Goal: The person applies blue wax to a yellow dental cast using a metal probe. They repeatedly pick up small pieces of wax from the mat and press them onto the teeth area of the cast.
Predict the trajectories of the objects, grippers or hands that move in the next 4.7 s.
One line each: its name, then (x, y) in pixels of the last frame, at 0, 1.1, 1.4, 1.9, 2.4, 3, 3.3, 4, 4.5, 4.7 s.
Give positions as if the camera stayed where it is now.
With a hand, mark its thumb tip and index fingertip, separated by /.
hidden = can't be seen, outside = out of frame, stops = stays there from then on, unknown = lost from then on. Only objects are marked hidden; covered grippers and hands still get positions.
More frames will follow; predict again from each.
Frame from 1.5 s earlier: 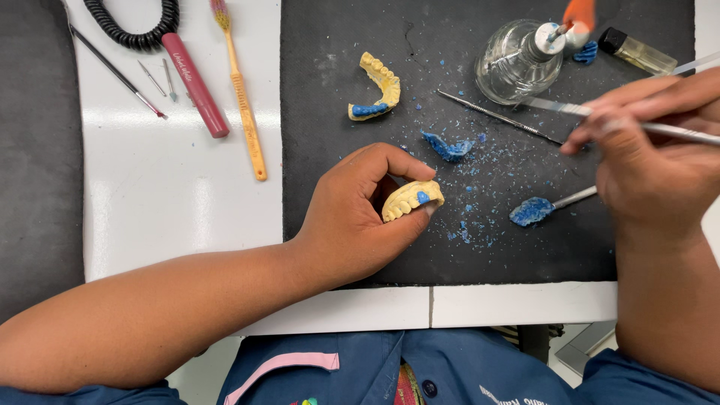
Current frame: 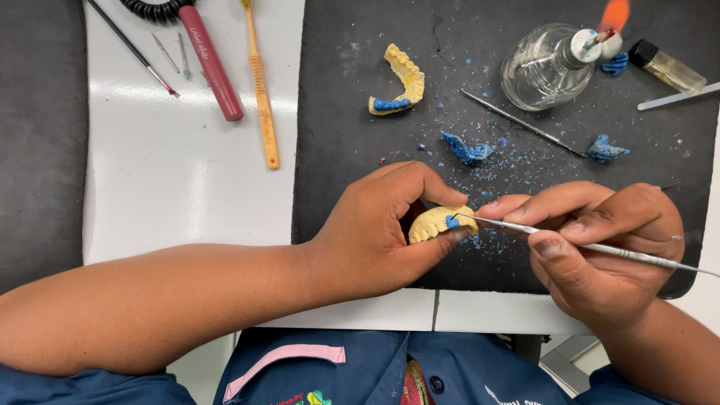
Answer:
yellow dental cast with one blue wax tooth: (442, 223) (444, 228) (443, 227) (444, 228) (443, 231) (441, 222) (447, 217) (447, 214) (442, 198) (442, 199)
double-ended metal wax probe: (591, 245) (590, 253) (589, 255) (590, 250) (609, 244) outside (719, 67) (705, 73) (634, 167) (626, 182)
left hand: (463, 239)/(453, 208) (463, 247)/(456, 211) (463, 245)/(455, 211) (463, 246)/(458, 213) (453, 245)/(458, 213) (445, 228)/(462, 198) (471, 234)/(455, 205) (469, 233)/(458, 203) (465, 214)/(451, 183) (464, 215)/(451, 184)
right hand: (545, 240)/(577, 221) (546, 243)/(572, 233) (547, 245)/(571, 236) (548, 242)/(575, 229) (582, 235)/(607, 225) outside/(689, 109) (719, 102)/(686, 105) (711, 102)/(686, 103) (585, 155)/(604, 155) (556, 170)/(573, 166)

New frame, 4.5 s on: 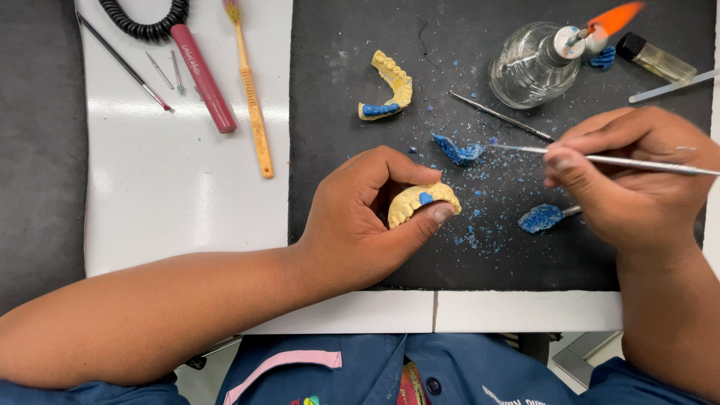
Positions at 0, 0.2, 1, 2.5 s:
yellow dental cast with one blue wax tooth: (422, 200) (422, 201) (424, 204) (429, 219)
double-ended metal wax probe: (613, 161) (604, 175) (649, 136) (568, 239)
left hand: (445, 215)/(430, 185) (444, 216)/(430, 186) (446, 219)/(433, 189) (446, 236)/(442, 203)
right hand: (565, 151)/(583, 150) (536, 167)/(551, 162) (612, 121)/(617, 131) (528, 236)/(548, 221)

